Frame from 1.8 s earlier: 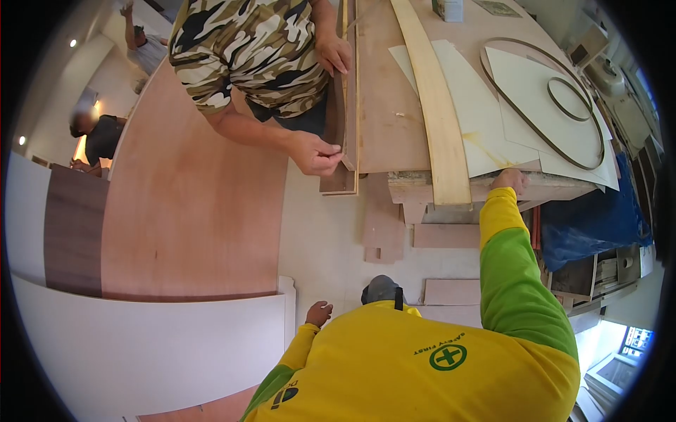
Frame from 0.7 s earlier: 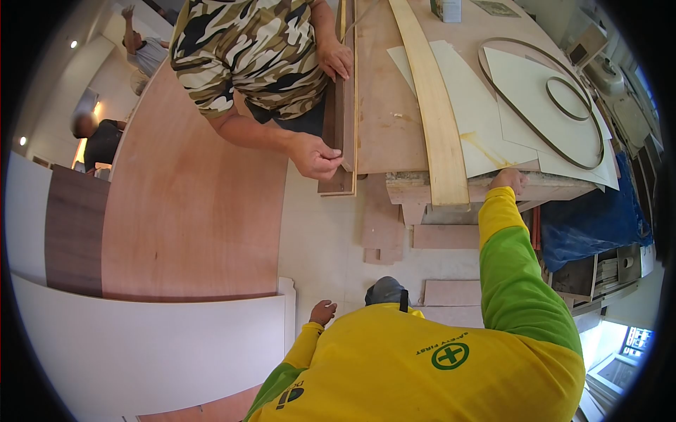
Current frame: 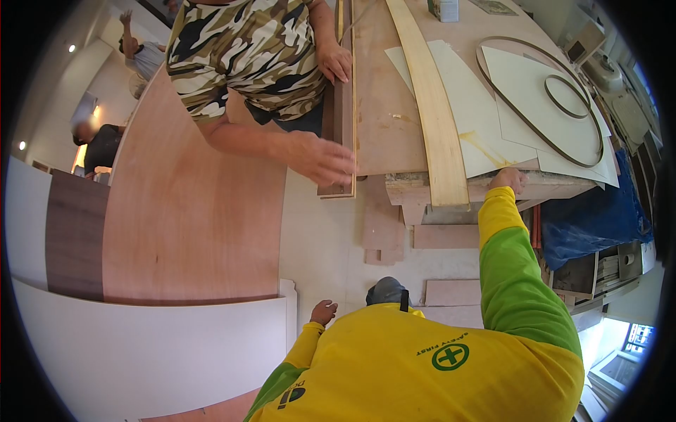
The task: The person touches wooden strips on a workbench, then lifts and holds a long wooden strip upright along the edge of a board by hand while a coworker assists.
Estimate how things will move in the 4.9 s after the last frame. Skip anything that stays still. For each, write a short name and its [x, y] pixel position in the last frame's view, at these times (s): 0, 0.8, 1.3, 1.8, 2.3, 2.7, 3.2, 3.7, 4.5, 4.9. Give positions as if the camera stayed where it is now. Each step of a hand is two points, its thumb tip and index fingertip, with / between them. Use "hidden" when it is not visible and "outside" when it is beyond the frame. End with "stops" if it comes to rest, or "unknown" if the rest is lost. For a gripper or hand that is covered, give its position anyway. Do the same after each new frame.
long dark brown wooden strip: [343, 97] [343, 97] [343, 97] [343, 97] [343, 86] [344, 88] [344, 81] stops
left hand: [337, 303]/[332, 301] [338, 303]/[333, 301] [337, 303]/[332, 301] [333, 262]/[331, 263] [351, 163]/[341, 146] [350, 148]/[341, 139] stops

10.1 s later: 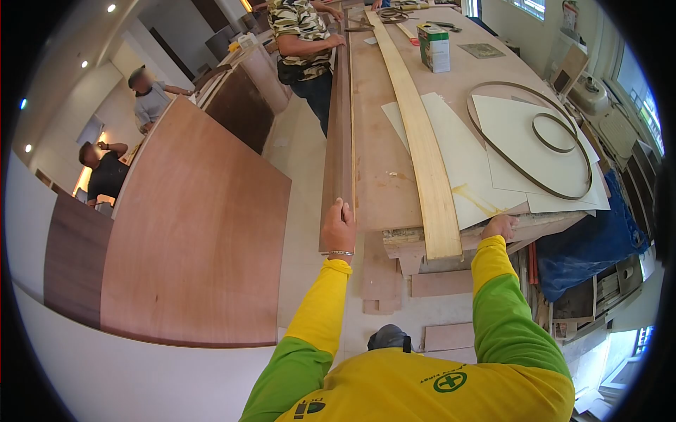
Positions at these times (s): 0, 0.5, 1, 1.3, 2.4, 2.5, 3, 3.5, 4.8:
long dark brown wooden strip: [342, 133] [343, 133] [342, 132] [342, 132] [336, 127] [335, 127] [336, 123] stops

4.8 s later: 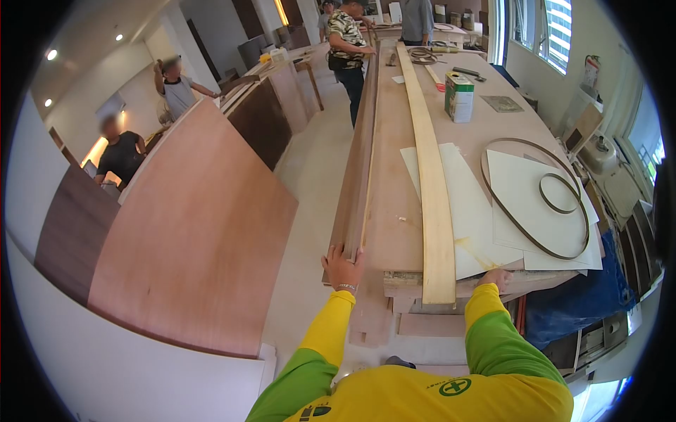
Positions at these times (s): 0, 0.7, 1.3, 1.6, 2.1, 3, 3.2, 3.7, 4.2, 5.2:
long dark brown wooden strip: [360, 160] [373, 156] stops

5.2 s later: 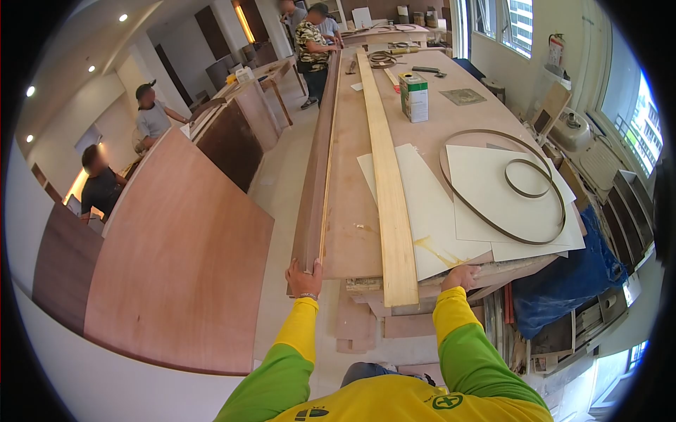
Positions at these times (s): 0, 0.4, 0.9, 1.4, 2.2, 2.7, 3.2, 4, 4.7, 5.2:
long dark brown wooden strip: [319, 170] [319, 170] [318, 172] [317, 175] [319, 152] [312, 167] [313, 165] [314, 170] stops

